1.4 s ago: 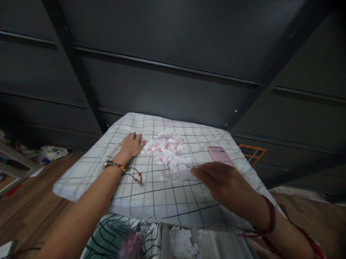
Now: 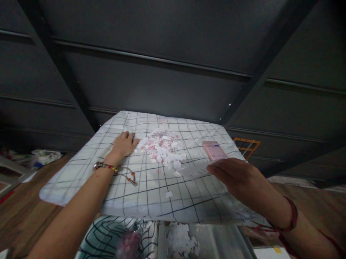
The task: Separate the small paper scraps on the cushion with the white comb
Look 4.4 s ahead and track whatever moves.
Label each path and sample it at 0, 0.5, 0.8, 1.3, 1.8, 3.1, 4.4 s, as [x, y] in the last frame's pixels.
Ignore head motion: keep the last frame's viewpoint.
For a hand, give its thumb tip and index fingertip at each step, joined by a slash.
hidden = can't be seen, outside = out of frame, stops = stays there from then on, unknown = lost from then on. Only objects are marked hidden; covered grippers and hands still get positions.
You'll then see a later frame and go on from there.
white slotted plastic comb: [203, 169] [207, 175] [208, 175] [210, 178] [208, 176] [198, 185] [199, 172]
right hand: [221, 171]/[209, 173] [224, 178]/[213, 178] [232, 176]/[217, 179] [233, 183]/[216, 185] [228, 182]/[214, 182] [214, 191]/[202, 193] [213, 178]/[202, 179]

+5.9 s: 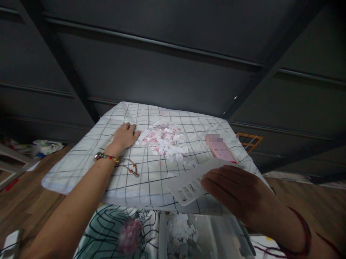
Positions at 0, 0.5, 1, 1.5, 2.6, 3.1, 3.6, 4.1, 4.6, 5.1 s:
white slotted plastic comb: [199, 180] [200, 180] [203, 185] [204, 184] [181, 194] [178, 205] [191, 173] [192, 169] [191, 175] [210, 167]
right hand: [219, 186]/[205, 187] [219, 186]/[205, 187] [226, 193]/[207, 193] [225, 193]/[208, 194] [197, 205]/[184, 203] [198, 225]/[179, 220] [216, 171]/[199, 175] [216, 166]/[199, 169] [213, 167]/[199, 171] [236, 163]/[220, 164]

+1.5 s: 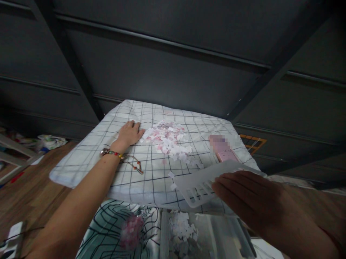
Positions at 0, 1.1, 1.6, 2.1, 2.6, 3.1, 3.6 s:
white slotted plastic comb: [210, 182] [187, 191] [184, 202] [196, 172] [197, 168] [196, 173] [215, 166]
right hand: [231, 192]/[214, 192] [203, 203]/[189, 200] [206, 222]/[185, 216] [222, 170]/[205, 174] [222, 165]/[204, 168] [219, 167]/[204, 169] [241, 163]/[224, 163]

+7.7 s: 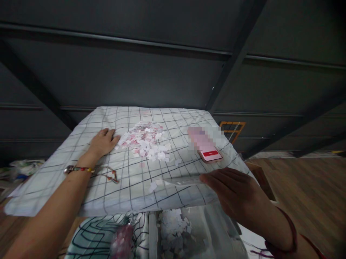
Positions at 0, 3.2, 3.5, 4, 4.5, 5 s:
white slotted plastic comb: [195, 180] [200, 162] [200, 161] [208, 171] [202, 184] [186, 199]
right hand: [218, 182]/[200, 182] [220, 162]/[206, 160] [216, 162]/[203, 158] [234, 181]/[213, 179] [228, 195]/[206, 188] [215, 218]/[191, 204]

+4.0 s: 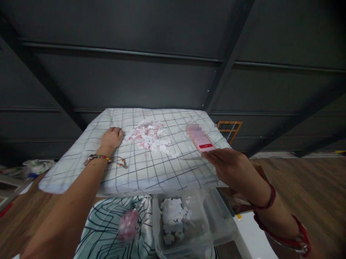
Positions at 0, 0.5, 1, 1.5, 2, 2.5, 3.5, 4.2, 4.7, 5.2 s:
white slotted plastic comb: [200, 153] [194, 162] [181, 170] [159, 176] [184, 148] [166, 155] [187, 151] [189, 151] [187, 150] [187, 145]
right hand: [219, 159]/[204, 159] [213, 167]/[197, 164] [201, 180]/[185, 174] [179, 180]/[164, 176] [198, 148]/[188, 147] [180, 154]/[169, 155] [201, 147]/[192, 149] [207, 149]/[195, 151] [204, 148]/[194, 148] [205, 142]/[195, 145]

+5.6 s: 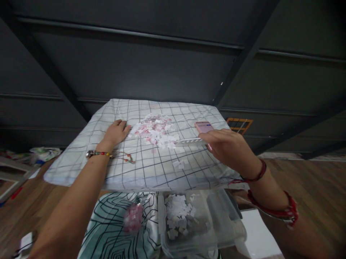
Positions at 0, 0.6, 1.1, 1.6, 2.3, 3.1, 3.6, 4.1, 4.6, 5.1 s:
white slotted plastic comb: [195, 140] [195, 141] [207, 146] [201, 144] [204, 148] [194, 143] [196, 145] [211, 146] [208, 149] [204, 150]
right hand: [212, 142]/[202, 141] [212, 141]/[201, 141] [227, 143]/[214, 144] [220, 143]/[208, 143] [225, 147]/[209, 147] [213, 143]/[202, 142] [214, 145]/[202, 144] [232, 150]/[219, 146] [227, 155]/[215, 150] [225, 157]/[211, 151]

